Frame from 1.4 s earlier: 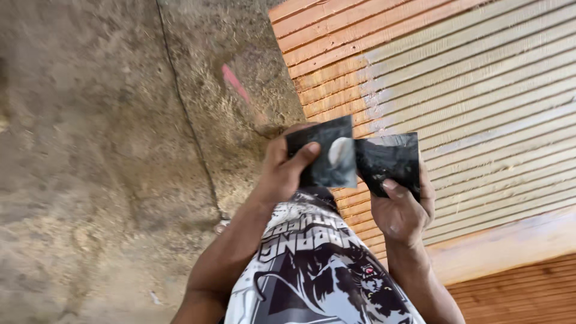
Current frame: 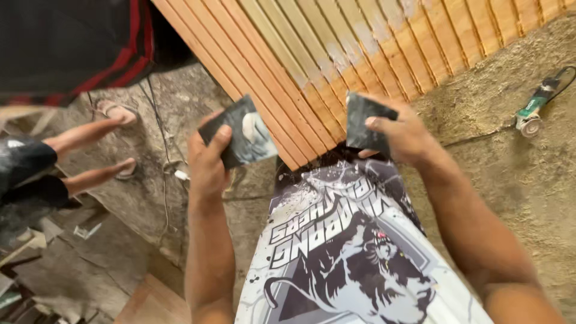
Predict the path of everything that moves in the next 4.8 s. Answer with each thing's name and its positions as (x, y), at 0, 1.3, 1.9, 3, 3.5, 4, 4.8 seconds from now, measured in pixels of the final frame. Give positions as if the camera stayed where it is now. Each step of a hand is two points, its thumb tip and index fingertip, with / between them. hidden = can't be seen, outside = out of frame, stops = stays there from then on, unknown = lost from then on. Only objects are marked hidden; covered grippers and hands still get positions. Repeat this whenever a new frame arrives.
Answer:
large dark metal putty scraper: (239, 134) (201, 69) (207, 55) (221, 46) (266, 84) (310, 89) (281, 19)
small dark metal putty scraper: (370, 123) (305, 106) (323, 124) (336, 115) (311, 131) (310, 131) (349, 108)
left hand: (228, 128)/(231, 113) (194, 58)/(207, 52) (197, 42)/(214, 36) (217, 32)/(232, 26) (268, 64)/(283, 67) (306, 81)/(322, 75) (279, 1)/outside
right hand: (371, 120)/(359, 97) (287, 111)/(301, 82) (304, 118)/(320, 100) (317, 114)/(334, 91) (304, 135)/(310, 107) (299, 143)/(298, 109) (329, 116)/(345, 84)

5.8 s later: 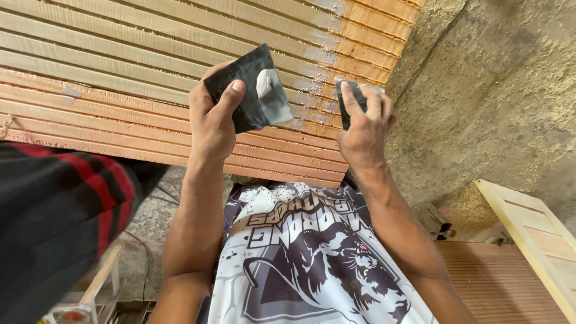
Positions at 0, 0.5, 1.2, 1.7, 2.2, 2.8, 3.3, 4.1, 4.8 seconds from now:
large dark metal putty scraper: (249, 90) (250, 91) (247, 87) (243, 83) (239, 78) (239, 76) (235, 73) (292, 123) (274, 189)
small dark metal putty scraper: (359, 102) (365, 94) (372, 83) (369, 53) (372, 55) (368, 48) (380, 21) (351, 133) (335, 242)
left hand: (239, 82)/(242, 66) (241, 84)/(243, 70) (237, 78)/(239, 62) (232, 76)/(234, 61) (229, 73)/(232, 59) (227, 69)/(229, 56) (225, 66)/(227, 53) (285, 114)/(296, 100) (271, 188)/(281, 162)
right hand: (349, 114)/(345, 87) (350, 107)/(348, 78) (360, 95)/(360, 64) (347, 72)/(349, 38) (355, 71)/(357, 39) (353, 67)/(353, 32) (363, 42)/(365, 2) (349, 141)/(326, 123) (317, 267)/(325, 260)

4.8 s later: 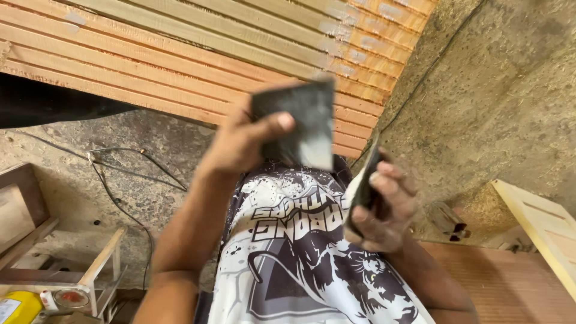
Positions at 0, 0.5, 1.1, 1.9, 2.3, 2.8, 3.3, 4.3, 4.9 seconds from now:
large dark metal putty scraper: (294, 123) (289, 171) (324, 164) (227, 143) (229, 135) (225, 131) (227, 125) (231, 127) (235, 133)
small dark metal putty scraper: (364, 187) (340, 163) (389, 189) (361, 127) (367, 133) (347, 121) (353, 136) (357, 163) (356, 142)
left hand: (292, 118)/(304, 94) (278, 168)/(294, 144) (316, 162)/(319, 148) (222, 137)/(229, 127) (224, 127)/(231, 118) (218, 126)/(227, 116) (220, 120)/(230, 107) (224, 123)/(231, 111) (229, 129)/(234, 114)
right hand: (340, 221)/(354, 203) (335, 179)/(327, 171) (392, 205)/(368, 200) (350, 139)/(352, 110) (352, 131)/(360, 115) (331, 126)/(335, 106) (331, 139)/(341, 119) (341, 161)/(343, 145) (343, 147)/(342, 123)

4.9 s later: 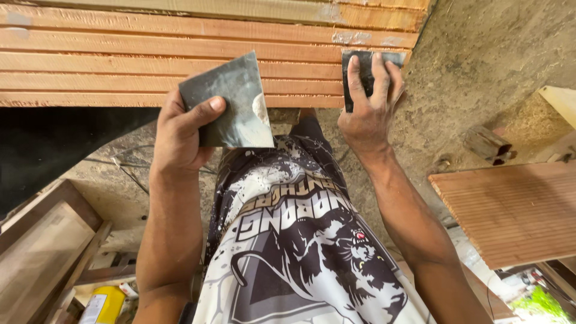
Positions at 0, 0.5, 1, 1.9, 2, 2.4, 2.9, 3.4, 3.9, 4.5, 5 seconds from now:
large dark metal putty scraper: (229, 103) (230, 103) (239, 103) (249, 101) (251, 104) (251, 103) (250, 100) (302, 96) (233, 57) (244, 76) (243, 79)
small dark metal putty scraper: (371, 79) (388, 76) (372, 105) (385, 87) (376, 87) (372, 87) (370, 92) (352, 129) (353, 117) (388, 104) (385, 94)
left hand: (219, 98)/(221, 80) (223, 101)/(229, 81) (230, 101)/(234, 81) (242, 100)/(248, 83) (244, 100)/(248, 81) (244, 100)/(247, 80) (245, 97)/(246, 78) (295, 100)/(300, 72) (231, 55)/(224, 28) (241, 77)/(237, 48) (242, 81)/(237, 53)
right hand: (357, 90)/(351, 61) (371, 79)/(375, 57) (355, 111)/(355, 88) (358, 90)/(368, 73) (359, 91)/(364, 68) (355, 98)/(353, 68) (355, 96)/(355, 73) (342, 142)/(322, 121) (342, 123)/(334, 103) (372, 107)/(373, 88) (374, 104)/(370, 80)

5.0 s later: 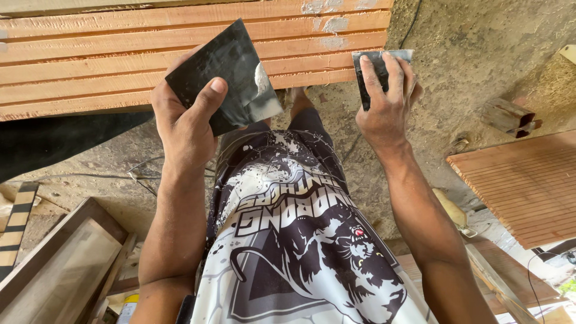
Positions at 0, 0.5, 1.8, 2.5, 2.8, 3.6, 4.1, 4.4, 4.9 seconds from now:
large dark metal putty scraper: (224, 79) (225, 75) (246, 98) (469, 102) outside outside hidden hidden hidden
small dark metal putty scraper: (382, 76) (387, 85) (380, 108) (571, 47) outside outside hidden hidden hidden
left hand: (222, 82)/(215, 53) (221, 79)/(212, 49) (242, 102)/(247, 77) (448, 102)/(461, 65) outside outside unknown
right hand: (371, 88)/(363, 63) (374, 94)/(369, 71) (369, 112)/(364, 96) (467, 98)/(483, 77) outside outside unknown

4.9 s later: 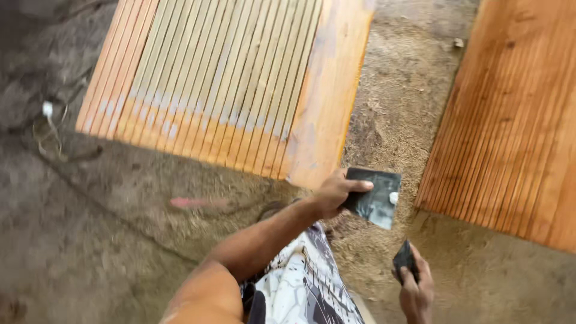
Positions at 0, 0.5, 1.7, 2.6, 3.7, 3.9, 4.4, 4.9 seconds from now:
large dark metal putty scraper: (373, 195) (399, 152) outside outside outside outside outside outside
small dark metal putty scraper: (406, 262) (430, 189) outside outside outside outside outside outside
left hand: (368, 182)/(372, 177) (395, 142)/(394, 136) outside outside outside outside outside outside
right hand: (404, 266)/(407, 245) (429, 193)/(429, 170) outside outside outside outside outside outside

